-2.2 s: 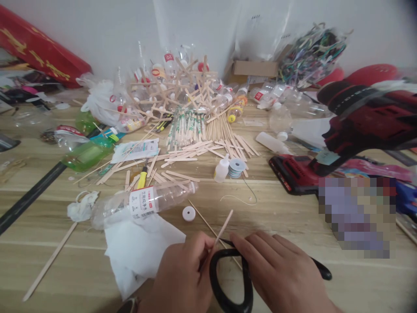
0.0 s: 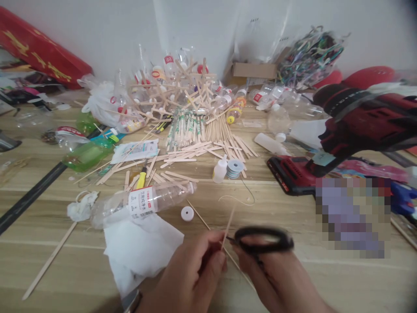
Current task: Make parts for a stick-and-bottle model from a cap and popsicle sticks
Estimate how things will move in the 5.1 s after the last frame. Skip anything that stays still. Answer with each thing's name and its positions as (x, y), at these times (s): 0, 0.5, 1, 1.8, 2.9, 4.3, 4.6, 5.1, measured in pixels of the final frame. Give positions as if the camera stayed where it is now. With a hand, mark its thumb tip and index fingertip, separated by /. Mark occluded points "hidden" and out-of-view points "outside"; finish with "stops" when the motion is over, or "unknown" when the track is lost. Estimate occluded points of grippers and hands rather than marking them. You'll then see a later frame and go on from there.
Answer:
black scissors: (259, 244) (247, 266) (249, 268) (255, 241) (250, 257) (257, 265) stops
left hand: (223, 252)/(231, 244) (223, 236)/(233, 234) (226, 243)/(239, 248) (225, 241)/(233, 234) (217, 243)/(228, 247) (231, 251)/(223, 261) (227, 248)/(221, 262) (216, 256)/(218, 266)
right hand: (241, 246)/(233, 251) (248, 248)/(231, 233) (249, 250)/(230, 235) (236, 241)/(233, 246) (229, 243)/(241, 281) (253, 248)/(237, 241) (249, 251)/(236, 244) (242, 253)/(234, 250)

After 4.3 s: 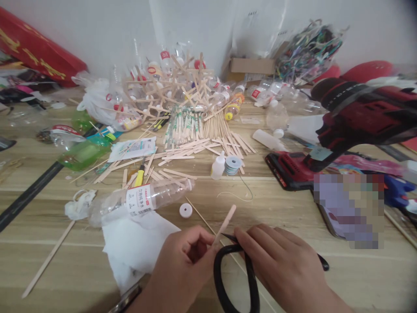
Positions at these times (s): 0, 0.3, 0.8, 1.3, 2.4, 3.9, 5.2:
black scissors: (254, 258) (253, 258) (253, 258) (247, 249) (266, 215) (261, 213) (261, 213)
wooden popsicle stick: (220, 234) (218, 235) (217, 236) (220, 238) (207, 229) (187, 208) (208, 223)
thin bamboo skewer: (233, 258) (233, 258) (233, 258) (233, 258) (233, 258) (243, 250) (278, 249)
left hand: (229, 246)/(221, 256) (225, 243)/(219, 257) (214, 251)/(216, 261) (209, 252)/(219, 253) (212, 235)/(211, 238) (189, 209)/(194, 221) (207, 239)/(208, 225)
right hand: (250, 242)/(235, 236) (246, 245)/(234, 239) (240, 247)/(232, 245) (228, 246)/(231, 265) (246, 208)/(250, 212) (234, 245)/(212, 238) (243, 236)/(236, 243)

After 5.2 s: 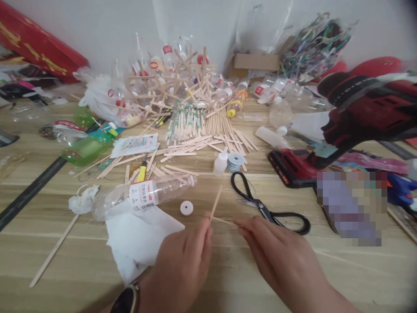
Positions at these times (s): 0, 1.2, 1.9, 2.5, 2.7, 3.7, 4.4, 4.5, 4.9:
wooden popsicle stick: (211, 217) (226, 232) (233, 237) (230, 241) (230, 241) (225, 240) (224, 241) (223, 243) (233, 248)
thin bamboo skewer: (283, 242) (314, 271) (307, 262) (306, 258) (309, 258) (319, 240) (317, 244) (316, 246) (318, 251)
left hand: (210, 233)/(211, 220) (226, 252)/(228, 233) (231, 248)/(237, 240) (229, 241)/(231, 259) (228, 243)/(233, 261) (229, 247)/(229, 262) (232, 246)/(231, 251) (232, 246)/(229, 253) (219, 248)/(230, 264)
right hand: (246, 230)/(239, 237) (243, 240)/(234, 247) (244, 237)/(232, 242) (246, 246)/(233, 250) (246, 246)/(231, 254) (248, 252)/(232, 249) (248, 247)/(233, 247) (249, 248)/(234, 248) (244, 247)/(234, 261)

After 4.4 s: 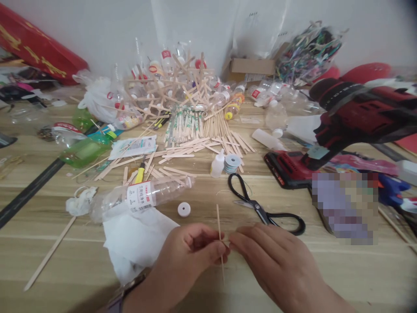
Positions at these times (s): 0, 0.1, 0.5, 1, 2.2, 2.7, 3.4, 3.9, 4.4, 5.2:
wooden popsicle stick: (220, 242) (220, 243) (229, 248) (221, 246) (219, 243) (223, 241) (204, 238) (136, 213) (168, 213) (207, 213)
thin bamboo skewer: (306, 242) (305, 244) (307, 249) (309, 255) (309, 248) (290, 244) (273, 242) (220, 238) (179, 238) (128, 237)
left hand: (228, 246)/(227, 252) (228, 247)/(225, 253) (215, 249)/(226, 264) (219, 248)/(222, 265) (222, 243)/(222, 255) (224, 250)/(231, 249) (214, 233)/(210, 234) (184, 216)/(198, 210) unknown
right hand: (243, 246)/(229, 247) (243, 248)/(230, 248) (239, 247)/(230, 261) (242, 249)/(225, 252) (243, 245)/(228, 246) (242, 237)/(229, 247) (241, 242)/(231, 239) (231, 239)/(232, 262) (214, 271)/(204, 275) (213, 286)/(207, 293)

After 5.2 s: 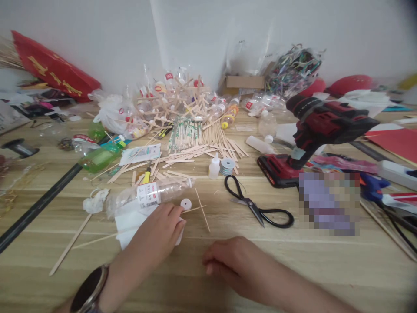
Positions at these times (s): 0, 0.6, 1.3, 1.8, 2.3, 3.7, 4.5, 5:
black scissors: (252, 206) (252, 206) (252, 206) (252, 206) (252, 206) (259, 201) (263, 201) (239, 220)
thin bamboo skewer: (138, 229) (150, 220) stops
wooden popsicle stick: hidden hidden hidden (232, 148) (228, 125) (201, 218) (195, 211) (202, 215)
left hand: (184, 218)/(186, 218) (216, 227)/(208, 250) (220, 236)/(213, 254) unknown
right hand: (210, 267)/(206, 275) (219, 232)/(211, 235) (225, 237)/(223, 247) (226, 144)/(229, 143) (223, 128)/(226, 129) (248, 201)/(258, 206) (250, 189)/(250, 206) (220, 214)/(226, 226)

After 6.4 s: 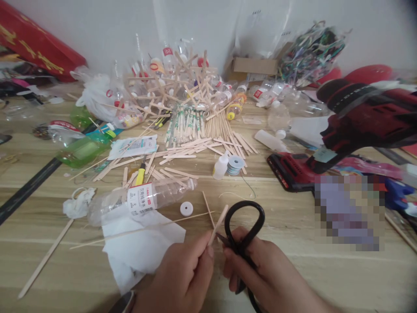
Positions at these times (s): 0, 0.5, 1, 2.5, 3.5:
black scissors: (241, 252) (243, 251) (244, 251) (250, 257) (251, 255)
wooden popsicle stick: (213, 235) (215, 241) (214, 237) (220, 241) (223, 240)
left hand: (211, 245)/(218, 258) (217, 243)/(216, 272) (215, 241)/(214, 265) (211, 259)/(225, 235) (207, 263)/(229, 237)
right hand: (222, 247)/(224, 258) (225, 246)/(223, 247) (225, 247)/(216, 235) (226, 249)/(225, 259) (227, 250)/(223, 261)

